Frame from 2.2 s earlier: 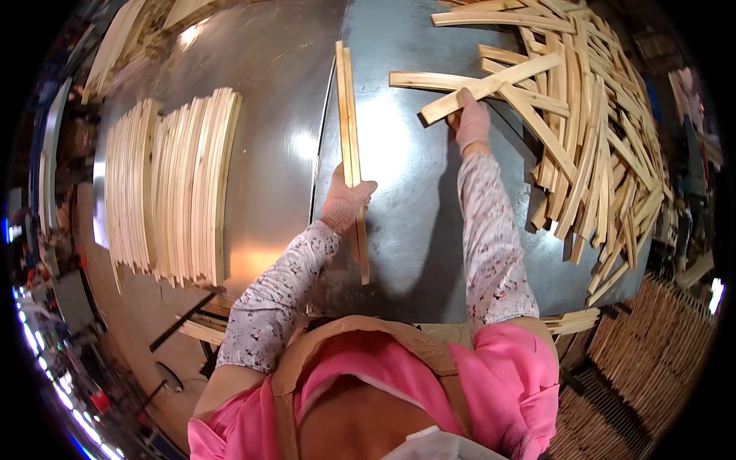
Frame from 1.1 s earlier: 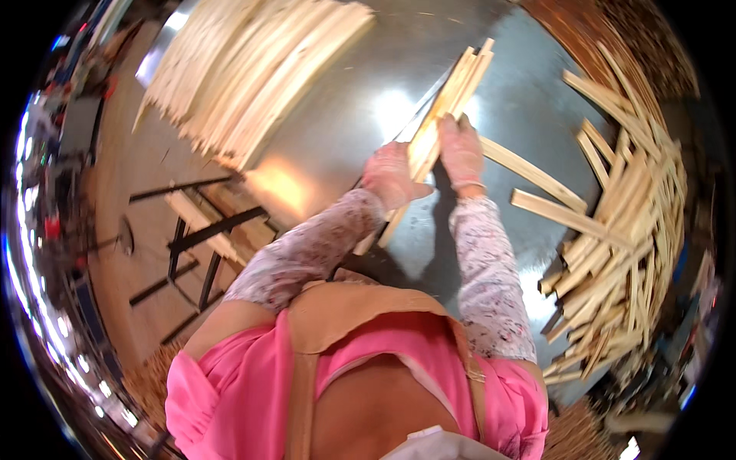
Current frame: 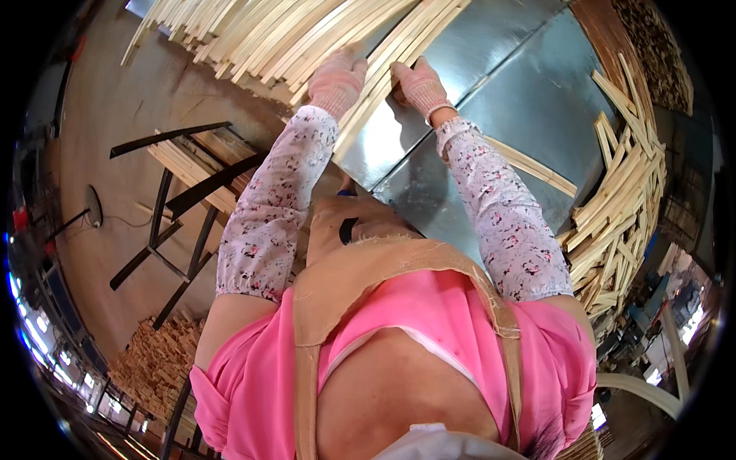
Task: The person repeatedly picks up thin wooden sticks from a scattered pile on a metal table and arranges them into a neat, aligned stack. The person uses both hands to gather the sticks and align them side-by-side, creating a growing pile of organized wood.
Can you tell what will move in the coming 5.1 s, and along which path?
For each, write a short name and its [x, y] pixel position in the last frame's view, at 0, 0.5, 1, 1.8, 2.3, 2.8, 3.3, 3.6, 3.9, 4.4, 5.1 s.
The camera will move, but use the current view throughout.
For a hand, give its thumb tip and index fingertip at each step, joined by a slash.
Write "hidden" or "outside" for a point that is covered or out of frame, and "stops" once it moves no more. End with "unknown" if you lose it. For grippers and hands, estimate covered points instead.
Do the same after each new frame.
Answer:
flat knotted wooden stick: [520, 161] [524, 167] [537, 159] [575, 180] [486, 140] [481, 145] [483, 138] [484, 122] [418, 58] [422, 60] [428, 63]
large bunch of wooden slats: hidden hidden [594, 198] [548, 184] [521, 187] [544, 188] stops
pair of wooden slats: hidden hidden hidden hidden [526, 181] [526, 181] [529, 171] [521, 167] [527, 187] [507, 174] [499, 167]
left hand: [358, 58]/[358, 50] [337, 135]/[341, 117] [493, 186]/[494, 162] [560, 214]/[555, 178] [472, 161]/[471, 161] [470, 143]/[482, 171] [482, 148]/[484, 154] [490, 143]/[482, 133] [379, 125]/[385, 74] [379, 138]/[388, 88] [385, 140]/[392, 90]
right hand: [396, 63]/[408, 72] [507, 169]/[511, 152] [591, 229]/[598, 236] [576, 224]/[594, 221] [577, 207]/[575, 200] [524, 214]/[547, 208] [506, 176]/[521, 177] [500, 176]/[529, 172] [509, 219]/[532, 196] [489, 198]/[523, 172] [486, 203]/[505, 179]

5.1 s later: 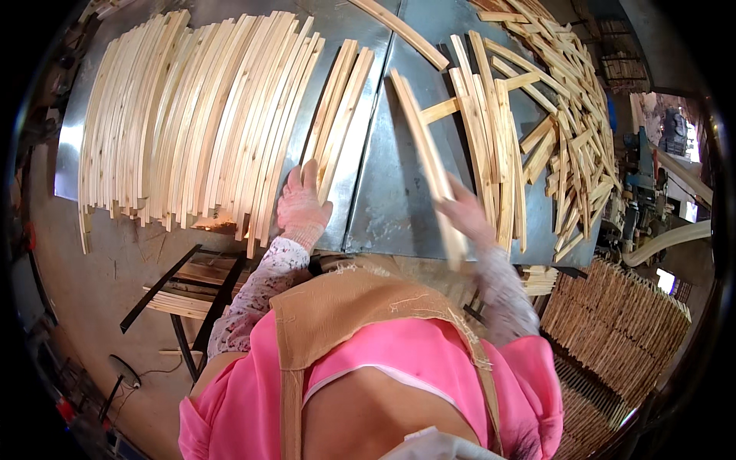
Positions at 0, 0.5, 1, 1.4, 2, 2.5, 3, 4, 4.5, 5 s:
flat knotted wooden stick: [323, 115] [301, 116] hidden hidden hidden hidden hidden hidden hidden hidden
large bunch of wooden slats: [491, 144] [491, 144] [491, 144] [491, 144] [507, 150] [529, 174] [529, 174] [529, 174] hidden hidden
pair of wooden slats: [430, 167] [332, 116] [331, 109] [331, 109] hidden hidden hidden hidden hidden hidden
long pinkish wooden slat: [399, 26] [374, 8] [406, 13] outside outside hidden hidden hidden hidden hidden
broad wooden slat: hidden hidden hidden hidden [502, 115] [451, 140] [409, 167] [340, 139] hidden hidden
short pale wooden slat: hidden hidden hidden hidden hidden [501, 120] [424, 148] [352, 135] hidden hidden
curved wooden slats: hidden hidden hidden hidden [477, 102] [477, 102] [480, 113] [359, 136] hidden hidden
yellowish wooden slat: hidden hidden hidden hidden hidden hidden hidden [522, 164] [525, 148] [485, 150]
reddish wooden slat: hidden hidden hidden hidden hidden hidden hidden hidden [502, 149] [485, 175]
left hand: [328, 205]/[308, 161] [316, 207]/[294, 170] [317, 210]/[292, 172] [316, 208]/[293, 176] [379, 188]/[374, 157] [455, 168]/[449, 167] [422, 174]/[413, 163] [344, 202]/[319, 169] [472, 197]/[458, 176] [473, 192]/[454, 178]
right hand: [437, 203]/[442, 170] [424, 55]/[430, 49] [412, 65]/[402, 66] [415, 7]/[425, 4] [487, 174]/[503, 157] [476, 158]/[475, 155] [479, 174]/[493, 150] [350, 240]/[347, 225] [507, 207]/[523, 193] [497, 243]/[505, 229]

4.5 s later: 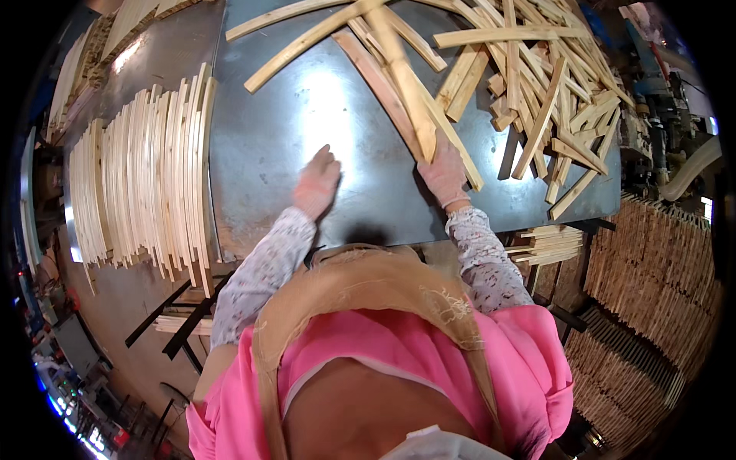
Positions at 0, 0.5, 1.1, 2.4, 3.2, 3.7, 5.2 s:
yellowish wooden slat: [403, 75] [323, 107] [188, 170] hidden hidden hidden hidden
reddish wooden slat: [379, 92] [376, 131] [284, 172] [159, 194] hidden hidden hidden
tan wooden slat: hidden [386, 129] [386, 129] [312, 115] [220, 146] [224, 165] hidden
curved knotted wooden slat: [308, 38] [308, 38] [308, 38] [160, 126] hidden hidden hidden
small bunch of long slats: hidden [417, 99] [417, 99] [417, 99] [417, 99] [417, 99] [396, 110]
left hand: [339, 166]/[325, 148] [330, 161]/[310, 153] [241, 200]/[216, 169] [174, 211]/[161, 196] [228, 209]/[205, 193] [142, 216]/[136, 204] [279, 180]/[263, 170]
right hand: [418, 159]/[441, 134] [427, 210]/[435, 189] [353, 187]/[348, 180] [312, 131]/[321, 110] [211, 88]/[219, 75] [232, 212]/[224, 194] [400, 141]/[391, 137]

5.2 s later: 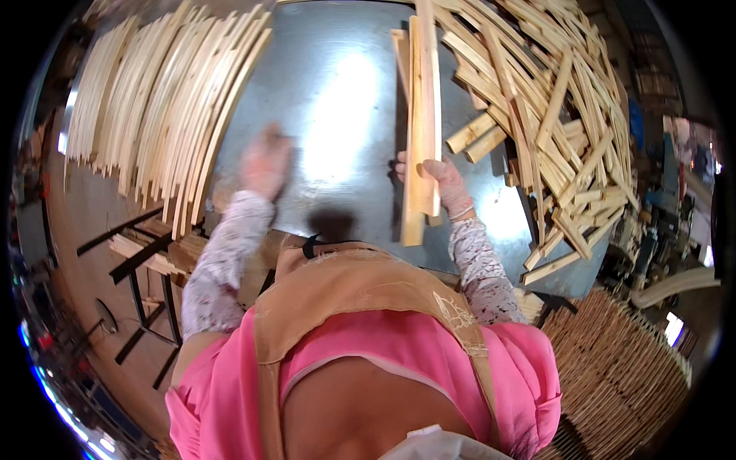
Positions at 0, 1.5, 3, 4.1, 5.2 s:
small bunch of long slats: [422, 127] [234, 130] hidden hidden hidden
thin knotted wooden stick: hidden hidden outside [254, 104] hidden
left hand: [283, 150]/[271, 133] [133, 138]/[125, 129] [266, 6]/[273, 4] [241, 166]/[233, 152] [453, 177]/[446, 165]
right hand: [416, 159]/[407, 151] [234, 166]/[265, 130] outside [246, 168]/[256, 147] [460, 184]/[458, 171]

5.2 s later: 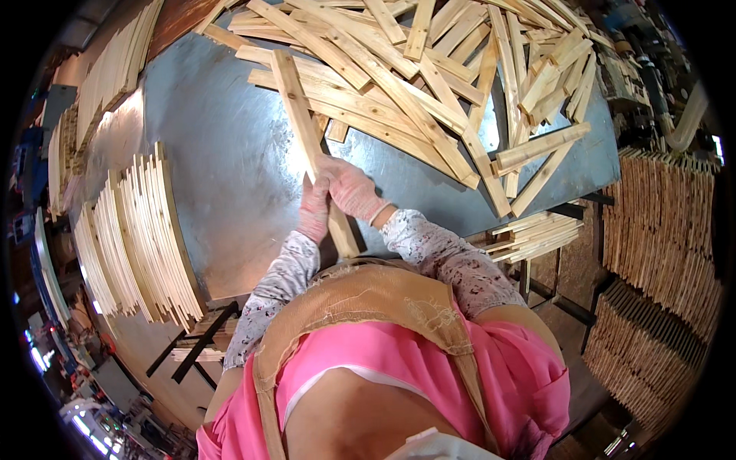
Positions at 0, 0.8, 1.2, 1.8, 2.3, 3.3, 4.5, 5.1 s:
broad wooden slat: [311, 144] [187, 228] [186, 230] hidden hidden hidden hidden hidden
pair of broad wooden slats: hidden [298, 32] [366, 1] [290, 150] [198, 220] hidden hidden hidden
long pale wooden slat: hidden hidden hidden hidden [348, 93] [207, 202] hidden hidden
left hand: [329, 171]/[324, 163] [204, 283]/[177, 275] [215, 269]/[193, 265] [288, 160]/[306, 160] [213, 262]/[186, 257] [240, 256]/[217, 251] [239, 268]/[219, 253] [259, 169]/[264, 170]
right hand: [336, 173]/[331, 162] [337, 69]/[341, 41] [381, 55]/[381, 24] [295, 190]/[306, 195] [385, 141]/[387, 112] [342, 111]/[346, 72] [237, 119]/[242, 94] [362, 21]/[383, 8]

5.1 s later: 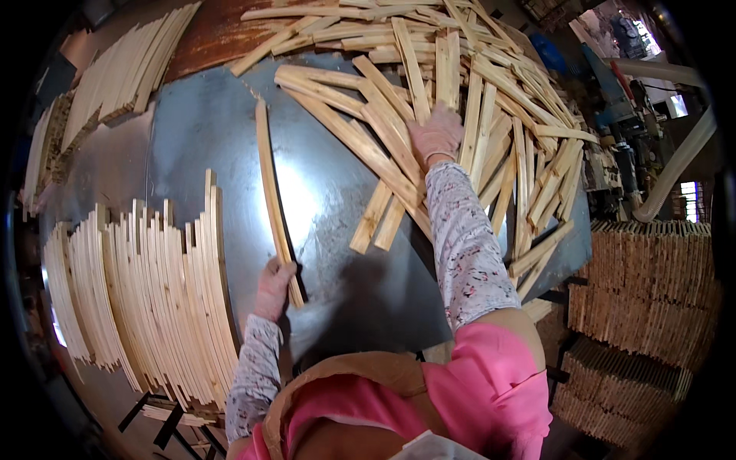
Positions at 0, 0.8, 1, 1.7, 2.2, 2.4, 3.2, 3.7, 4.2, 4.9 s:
curved wooden stick: [274, 201] [280, 259] [223, 284] hidden hidden hidden hidden hidden hidden hidden
flat knotted wooden stick: [447, 80] [306, 261] [279, 284] [251, 306] [202, 328] [169, 307] hidden hidden hidden hidden
few yellowish wooden slats: hidden hidden hidden hidden hidden hidden [544, 260] [540, 259] [445, 244] [244, 315]
left hand: [292, 265]/[293, 263] [299, 287]/[289, 274] [247, 341]/[236, 330] [136, 346]/[112, 342] [184, 339]/[166, 313] [159, 329]/[158, 327] [212, 286]/[190, 263] [371, 292]/[365, 265] [436, 288]/[421, 272] [173, 382]/[169, 379]
right hand: [413, 122]/[435, 112] [316, 296]/[315, 289] [281, 326]/[287, 299] [254, 338]/[266, 313] [258, 323]/[249, 308] [238, 298]/[225, 278] [467, 296]/[478, 277] [524, 246]/[534, 257] [433, 269]/[430, 254] [252, 325]/[266, 286]

